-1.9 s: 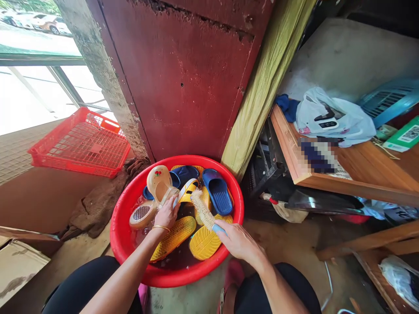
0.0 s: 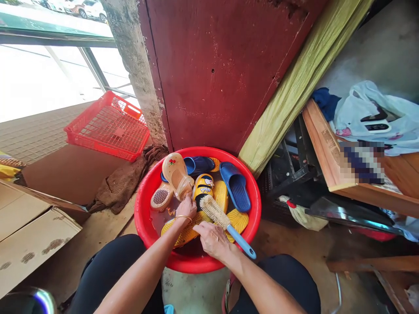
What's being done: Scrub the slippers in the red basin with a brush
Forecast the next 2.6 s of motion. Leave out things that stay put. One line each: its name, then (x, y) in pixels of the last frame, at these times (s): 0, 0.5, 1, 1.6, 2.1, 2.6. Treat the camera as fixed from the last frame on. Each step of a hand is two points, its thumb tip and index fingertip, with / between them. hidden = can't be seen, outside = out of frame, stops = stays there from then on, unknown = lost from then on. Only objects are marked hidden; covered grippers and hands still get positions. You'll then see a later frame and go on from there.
scrub brush with blue handle: (226, 224) (226, 224) (226, 224) (219, 217) (238, 198) (249, 189)
left hand: (193, 202)/(192, 194) (193, 202)/(191, 195) (195, 203)/(193, 195) (193, 200)/(191, 193) (219, 210)/(214, 200) (220, 197)/(219, 199)
right hand: (203, 235)/(196, 237) (202, 238)/(203, 242) (188, 242)/(178, 228) (236, 240)/(225, 221) (243, 221)/(238, 205) (245, 209)/(245, 196)

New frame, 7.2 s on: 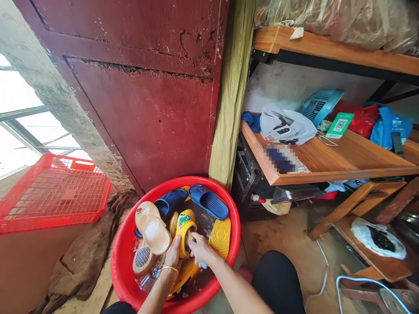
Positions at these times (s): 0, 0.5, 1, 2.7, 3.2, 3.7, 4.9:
scrub brush with blue handle: (195, 247) (203, 264) (223, 232) (226, 224) (226, 224) (215, 229) (213, 222)
yellow slipper with green cartoon: (186, 229) (189, 222) (192, 213) (197, 218) (198, 219) (170, 208) (185, 224)
yellow slipper with green cartoon: (185, 273) (185, 273) (185, 273) (185, 273) (185, 273) (185, 273) (177, 257)
right hand: (191, 246)/(188, 240) (218, 280)/(208, 280) (233, 243)/(223, 230) unknown

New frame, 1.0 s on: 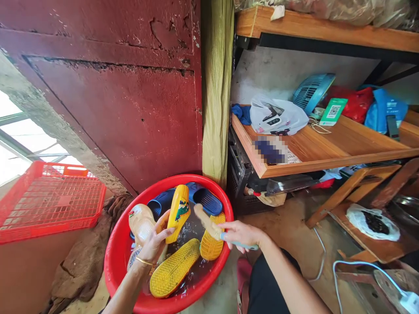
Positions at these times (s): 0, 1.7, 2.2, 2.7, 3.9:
scrub brush with blue handle: (213, 229) (217, 220) (217, 220) (208, 225) (204, 219)
yellow slipper with green cartoon: (179, 212) (185, 217) (186, 218) (159, 208) (173, 224)
yellow slipper with green cartoon: (175, 267) (175, 267) (175, 267) (175, 267) (167, 256)
left hand: (175, 227)/(174, 209) (192, 231)/(178, 218) (194, 233)/(190, 230) (167, 224)/(156, 209) (170, 261)/(174, 251)

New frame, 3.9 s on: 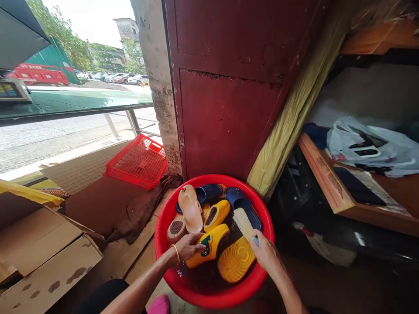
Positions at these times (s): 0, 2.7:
scrub brush with blue handle: (247, 229) (217, 228)
right hand: (255, 242)/(250, 237) (228, 252)/(224, 236)

